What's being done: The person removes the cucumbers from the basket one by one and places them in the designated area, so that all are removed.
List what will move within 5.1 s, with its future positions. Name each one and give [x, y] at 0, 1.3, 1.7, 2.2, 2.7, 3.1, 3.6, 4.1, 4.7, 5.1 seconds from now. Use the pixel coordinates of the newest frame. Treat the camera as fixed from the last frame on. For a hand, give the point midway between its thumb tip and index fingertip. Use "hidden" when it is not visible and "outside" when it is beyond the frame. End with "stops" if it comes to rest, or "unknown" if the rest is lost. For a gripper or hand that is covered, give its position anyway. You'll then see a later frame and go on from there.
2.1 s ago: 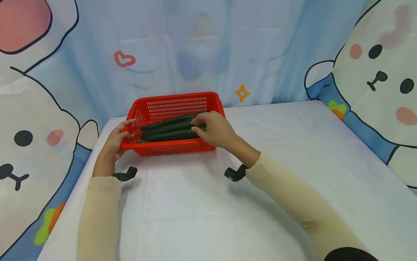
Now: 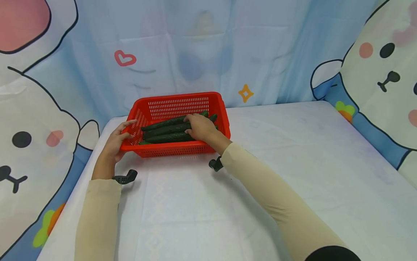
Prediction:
dark green cucumber: [179, 128] [176, 125] [176, 125] [181, 119] [232, 94] [249, 91] [253, 105] [254, 107] [254, 111] [253, 110]
right hand: [197, 126] [194, 125] [197, 124] [224, 116] [262, 98] [277, 94] [274, 105] [275, 105] [275, 110] [268, 105]

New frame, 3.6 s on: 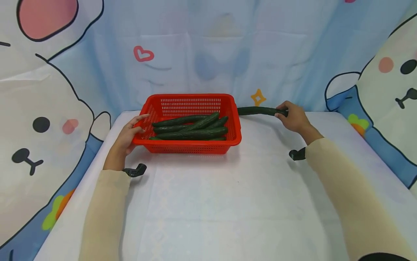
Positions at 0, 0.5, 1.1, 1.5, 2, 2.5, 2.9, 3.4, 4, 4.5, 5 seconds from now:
dark green cucumber: [192, 133] [192, 133] [192, 133] [192, 133] [192, 133] [190, 134] [190, 134] [190, 134] [190, 132] [190, 129] [190, 120]
right hand: [286, 111] [287, 111] [286, 116] [280, 111] [225, 124] [216, 132] unknown

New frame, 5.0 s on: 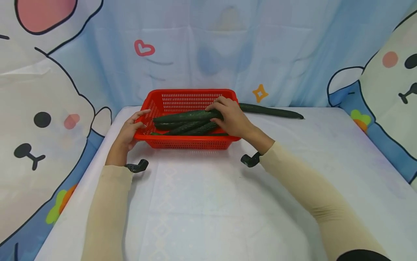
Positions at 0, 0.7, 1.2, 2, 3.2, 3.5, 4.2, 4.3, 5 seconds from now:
dark green cucumber: [191, 116] [246, 102] [265, 101] [264, 114] [267, 117] stops
right hand: [220, 117] [275, 107] [290, 107] [283, 116] [272, 117] [258, 108] [219, 128] [217, 131] [214, 134]

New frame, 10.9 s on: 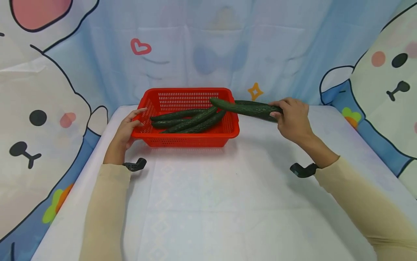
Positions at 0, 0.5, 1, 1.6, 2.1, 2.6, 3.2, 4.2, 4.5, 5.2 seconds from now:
dark green cucumber: [248, 109] [266, 108] [264, 114] [264, 120] stops
right hand: [280, 109] [295, 110] [285, 113] [280, 118] [279, 119] [280, 119] [253, 105] [213, 123] stops

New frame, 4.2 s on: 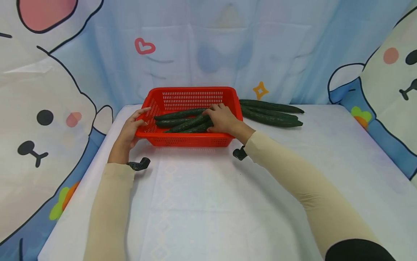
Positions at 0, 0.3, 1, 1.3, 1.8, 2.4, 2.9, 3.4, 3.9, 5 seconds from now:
dark green cucumber: [195, 122] [195, 121] [194, 122] [194, 123] [194, 124] [194, 122] [193, 119] [197, 114] [225, 108] [274, 109]
right hand: [217, 122] [216, 122] [218, 120] [219, 121] [219, 122] [218, 119] [219, 115] [234, 109] [265, 108] [310, 117]

